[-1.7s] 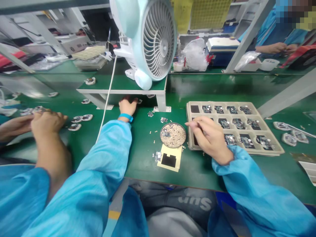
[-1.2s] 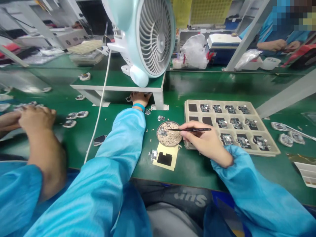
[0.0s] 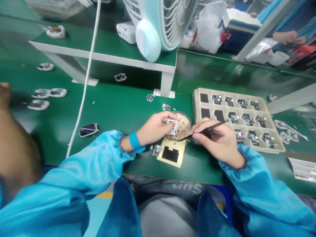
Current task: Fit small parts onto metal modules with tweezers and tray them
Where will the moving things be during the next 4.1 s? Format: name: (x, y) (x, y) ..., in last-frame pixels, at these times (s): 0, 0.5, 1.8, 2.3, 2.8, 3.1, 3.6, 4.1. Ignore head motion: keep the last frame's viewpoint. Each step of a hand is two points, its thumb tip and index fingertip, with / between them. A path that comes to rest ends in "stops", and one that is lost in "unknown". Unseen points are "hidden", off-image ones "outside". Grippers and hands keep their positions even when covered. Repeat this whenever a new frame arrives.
black tweezers: (202, 131) (204, 128) (203, 124) (158, 147) (176, 146) (207, 116) (199, 113) (198, 113)
white watch case: (172, 127) (174, 128) (178, 126) (162, 107) (170, 114) (178, 115) (182, 114) (182, 116)
small circuit board: (157, 150) (157, 150) (157, 150) (158, 151) (169, 147) (183, 118) (180, 116) (179, 118)
left hand: (178, 126)/(179, 122) (177, 127)/(179, 122) (180, 121)/(184, 117) (169, 110)/(167, 98) (174, 108)/(174, 108) (175, 111)/(178, 107) (178, 124)/(182, 106) (180, 123)/(183, 108)
right hand: (193, 135)/(195, 133) (194, 129)/(195, 127) (198, 127)/(199, 125) (157, 155)/(159, 147) (169, 147)/(165, 143) (189, 119)/(189, 118) (186, 117)/(185, 120) (185, 117)/(186, 121)

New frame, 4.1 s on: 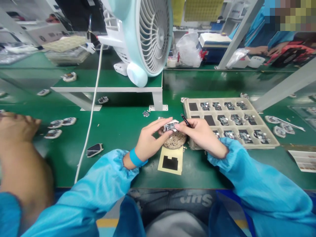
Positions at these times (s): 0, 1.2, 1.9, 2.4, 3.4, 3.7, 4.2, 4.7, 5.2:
black tweezers: (186, 121) (187, 124) (185, 135) (185, 136) (191, 124) (191, 123) (189, 127) (187, 131) (188, 131)
left hand: (172, 132)/(173, 119) (173, 132)/(171, 117) (173, 135)/(172, 120) (173, 133)/(172, 120) (171, 134)/(170, 119) (171, 134)/(171, 120) (174, 135)/(172, 122) (176, 134)/(174, 131) (173, 133)/(172, 132)
right hand: (174, 127)/(177, 130) (174, 128)/(177, 120) (182, 132)/(174, 129) (185, 131)/(174, 129) (176, 128)/(179, 130) (176, 128)/(180, 130) (177, 132)/(176, 124) (176, 135)/(176, 131) (181, 132)/(177, 126)

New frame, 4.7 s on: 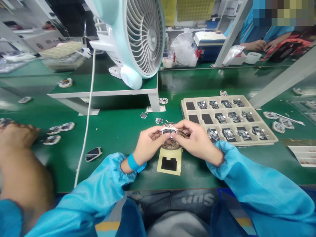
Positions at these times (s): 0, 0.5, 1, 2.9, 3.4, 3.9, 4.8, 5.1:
black tweezers: (183, 132) (184, 131) (180, 134) (181, 129) (181, 134) (177, 144) (189, 128) (177, 143)
white watch case: (169, 130) (168, 132) (166, 132) (113, 105) stops
white watch case: (163, 101) (163, 101) (163, 101) hidden (132, 101) (162, 127) (163, 132) (164, 134)
right hand: (173, 135)/(172, 131) (177, 133)/(173, 127) (176, 134)/(172, 132) (174, 132)/(175, 130) (175, 139)/(176, 137) (171, 151)/(171, 147) (179, 134)/(182, 132) (171, 152)/(170, 148)

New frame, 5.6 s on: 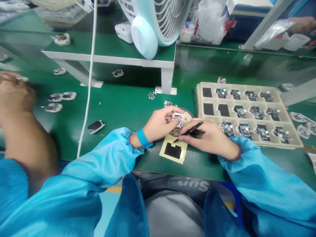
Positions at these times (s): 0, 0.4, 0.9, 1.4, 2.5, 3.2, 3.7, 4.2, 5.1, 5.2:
black tweezers: (189, 132) (187, 133) (206, 121) (210, 115) (210, 120) (214, 114) (212, 115) (250, 96) (223, 88) (225, 87)
white watch case: (177, 120) (178, 120) (179, 121) (179, 123) (179, 118) (179, 117) (179, 116) (177, 112) (176, 117) (176, 116)
left hand: (181, 121)/(184, 114) (181, 121)/(184, 114) (181, 121)/(184, 115) (181, 121)/(184, 116) (180, 111)/(182, 109) (179, 110)/(181, 107) (178, 110)/(181, 106) (175, 106)/(177, 99) (183, 112)/(179, 112) (183, 112)/(178, 112)
right hand: (180, 138)/(180, 135) (179, 139)/(179, 135) (192, 127)/(194, 125) (198, 120)/(199, 118) (199, 122)/(194, 120) (199, 120)/(200, 115) (198, 119)/(198, 114) (266, 81)/(244, 93) (220, 93)/(219, 92) (221, 93)/(221, 90)

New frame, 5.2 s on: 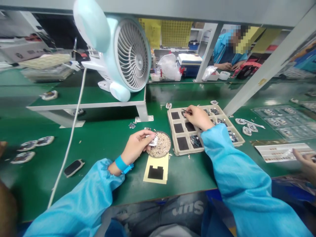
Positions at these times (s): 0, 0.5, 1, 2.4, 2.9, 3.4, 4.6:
black tweezers: (187, 111) (189, 113) (167, 132) (167, 133) (163, 131) (168, 131) (165, 141)
white watch case: (153, 140) (150, 141) (148, 136) (158, 134) (160, 135) (159, 135) (155, 140)
small circuit board: (178, 117) (175, 118) (154, 135) (155, 135) (155, 135) hidden hidden
left hand: (156, 135)/(154, 136) (150, 131)/(156, 135) (148, 135)/(153, 128) (157, 140)/(154, 130) unknown
right hand: (185, 115)/(186, 113) (178, 118)/(179, 118) (156, 138)/(162, 143) (158, 138)/(159, 137) (156, 147)/(160, 137) (156, 140)/(160, 134) (161, 142)/(158, 141)

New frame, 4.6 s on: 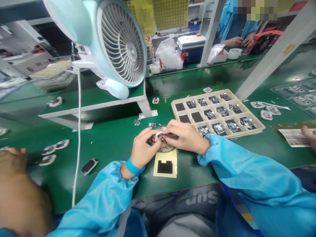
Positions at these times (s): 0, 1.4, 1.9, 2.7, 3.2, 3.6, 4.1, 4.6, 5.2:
black tweezers: (170, 136) (173, 128) (181, 114) (184, 119) (166, 155) (172, 151) (166, 183) (188, 138) (175, 142)
white watch case: (159, 136) (125, 110) (121, 112) (110, 116) stops
white watch case: (156, 100) (156, 100) (154, 99) (134, 121) (138, 125) (146, 127) (150, 126) (146, 125) (157, 135)
left hand: (160, 137)/(163, 132) (126, 111)/(122, 109) (149, 101)/(147, 98) (145, 123)/(138, 117) (153, 128)/(143, 120) (158, 131)/(148, 121) (159, 133)/(152, 120) (158, 131)/(150, 117) (163, 132)/(158, 128)
right hand: (166, 136)/(163, 135) (171, 130)/(169, 131) (178, 113)/(176, 124) (179, 118)/(184, 133) (168, 153)/(168, 152) (172, 153)/(174, 149) (168, 179)/(167, 176) (181, 142)/(173, 148) (171, 144)/(173, 144)

